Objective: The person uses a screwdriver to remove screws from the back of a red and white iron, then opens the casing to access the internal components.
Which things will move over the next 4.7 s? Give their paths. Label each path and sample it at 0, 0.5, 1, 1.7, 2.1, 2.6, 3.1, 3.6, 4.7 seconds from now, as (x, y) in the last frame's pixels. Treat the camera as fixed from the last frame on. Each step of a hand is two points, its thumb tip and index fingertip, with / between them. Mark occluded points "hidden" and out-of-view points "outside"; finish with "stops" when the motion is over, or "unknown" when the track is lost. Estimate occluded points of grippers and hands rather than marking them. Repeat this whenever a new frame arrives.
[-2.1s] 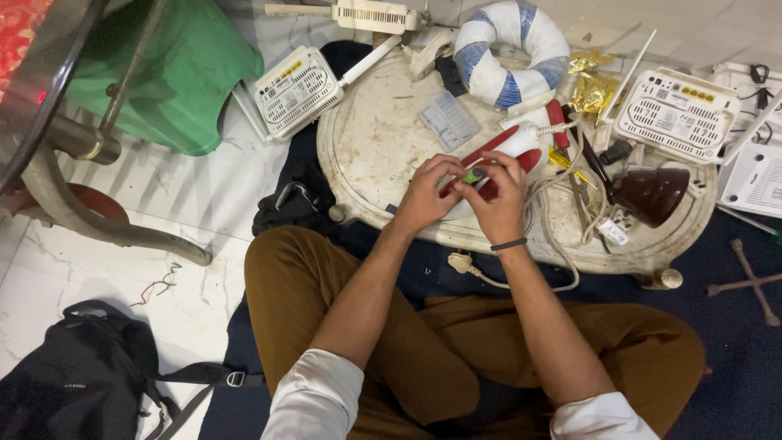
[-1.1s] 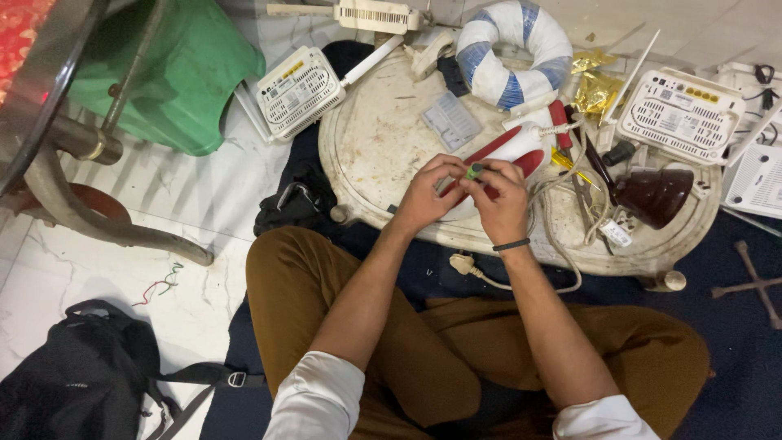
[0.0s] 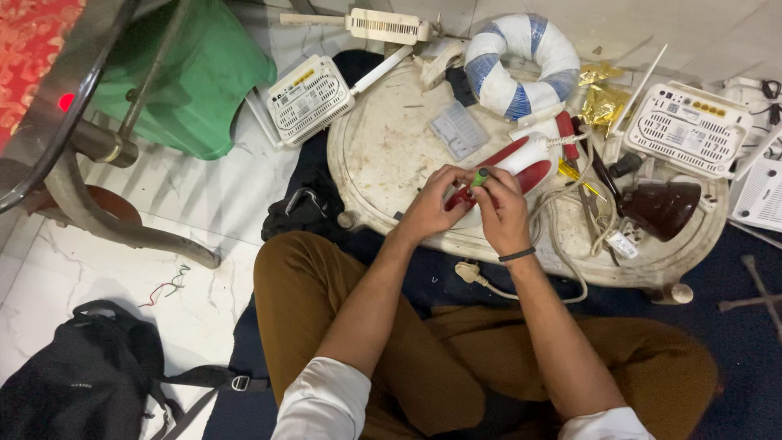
green-handled screwdriver: (479, 180) (478, 187) (485, 178) (494, 175) (490, 176) (486, 178) (483, 178) (476, 182) (487, 176)
right hand: (475, 189)/(474, 175) (474, 197)/(468, 185) (480, 187)/(478, 178) (487, 182)/(488, 169) (481, 185)/(481, 172) (478, 187)/(477, 176) (476, 189)/(476, 176) (472, 191)/(476, 180) (482, 186)/(483, 174)

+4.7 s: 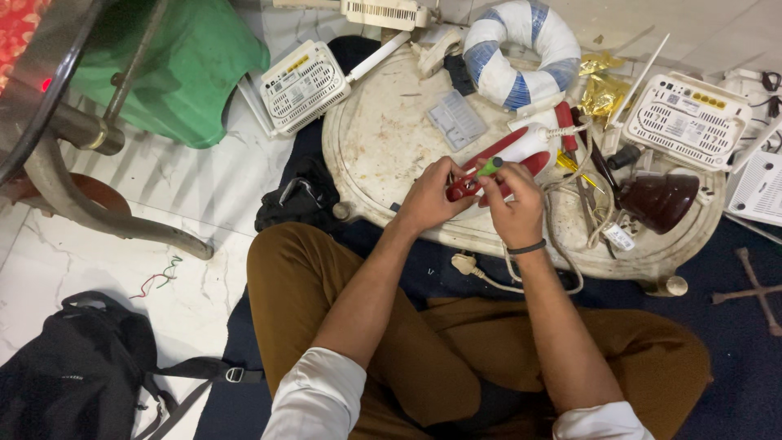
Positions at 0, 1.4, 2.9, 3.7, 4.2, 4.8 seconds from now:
green-handled screwdriver: (486, 169) (539, 154) (512, 162) (516, 160) (519, 161) (507, 166)
left hand: (476, 203)/(459, 178) (450, 159)/(454, 150) stops
right hand: (481, 178)/(482, 166) (540, 158)/(540, 146) (511, 164)/(512, 155) (514, 162)/(516, 155) (514, 166)/(516, 154) (499, 170)/(499, 160)

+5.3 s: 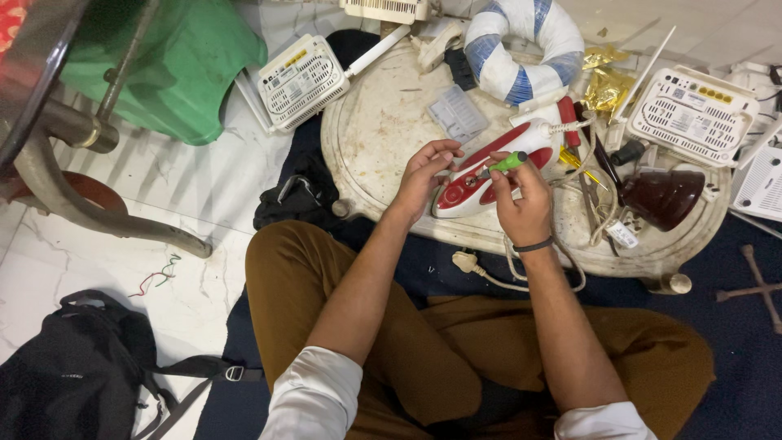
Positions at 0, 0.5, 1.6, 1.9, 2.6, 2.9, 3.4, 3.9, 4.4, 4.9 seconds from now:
green-handled screwdriver: (502, 165) (501, 166) (492, 169) (490, 169) (482, 170) stops
right hand: (494, 171)/(494, 162) (494, 171)/(494, 161) (483, 175)/(482, 160) (483, 177)/(482, 160) (473, 180)/(483, 167) (471, 184)/(488, 178) (466, 183)/(485, 171) (467, 181)/(488, 177) (466, 181)/(474, 168) (469, 182)/(486, 161)

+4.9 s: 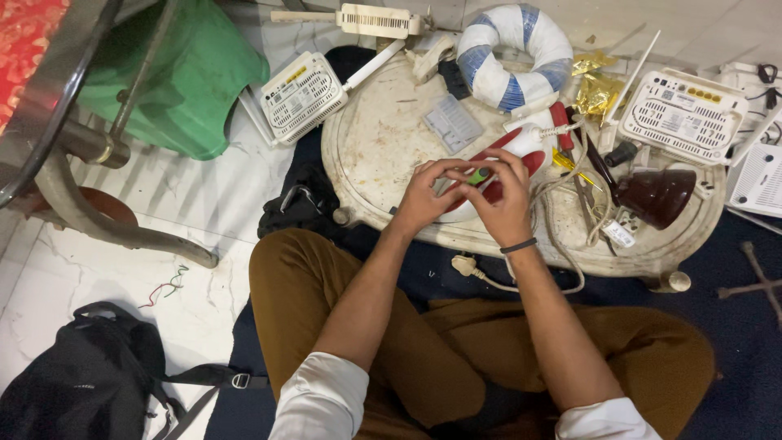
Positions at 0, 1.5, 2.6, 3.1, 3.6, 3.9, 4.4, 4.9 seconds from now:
right hand: (462, 188)/(478, 167) (460, 189)/(476, 180) (464, 189)/(485, 187) (464, 191)/(473, 177) (464, 193)/(475, 170) (461, 190)/(481, 182) stops

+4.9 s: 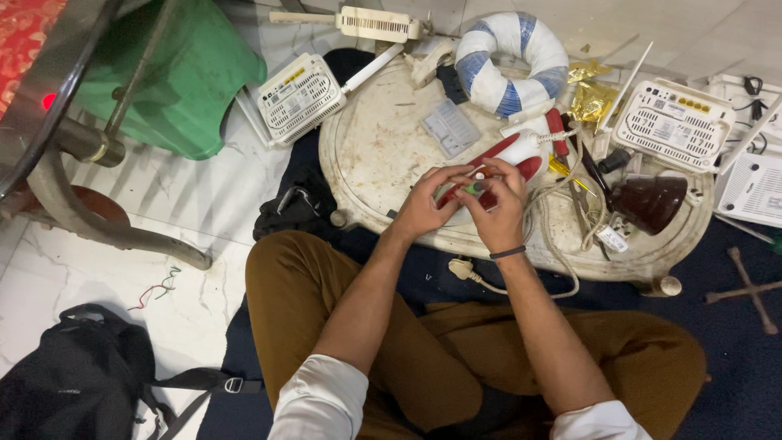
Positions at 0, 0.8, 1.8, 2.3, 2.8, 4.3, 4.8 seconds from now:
green-handled screwdriver: (473, 188) (472, 185) (473, 184) (472, 184) (470, 180) (475, 178) (505, 166)
right hand: (460, 195)/(477, 189) (462, 196)/(477, 190) (463, 194)/(479, 183) (459, 194)/(477, 192) (463, 194)/(473, 186) (474, 186)/(473, 176) (503, 173)/(496, 157)

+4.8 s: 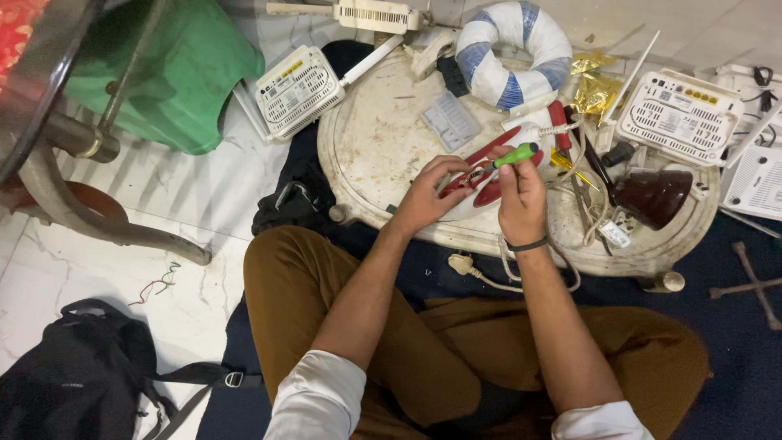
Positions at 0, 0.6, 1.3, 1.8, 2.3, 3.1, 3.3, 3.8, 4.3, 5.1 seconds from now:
green-handled screwdriver: (506, 160) (519, 158) (514, 161) (513, 162) (515, 162) (518, 161) (519, 160) (520, 159) (502, 164) (487, 168)
left hand: (470, 194)/(469, 169) (463, 187)/(462, 178) (464, 185)/(464, 177) (464, 184)/(463, 175) (465, 184)/(465, 175) (467, 190)/(467, 178) (467, 191)/(467, 177) (458, 173)/(463, 169) (448, 163)/(458, 169) (457, 176)/(463, 172)
right hand: (504, 167)/(497, 151) (521, 164)/(516, 148) (519, 166)/(513, 150) (517, 167)/(508, 154) (518, 166)/(509, 156) (521, 166)/(512, 155) (524, 165)/(515, 154) (525, 164)/(517, 152) (500, 170)/(491, 159) (483, 175)/(476, 166)

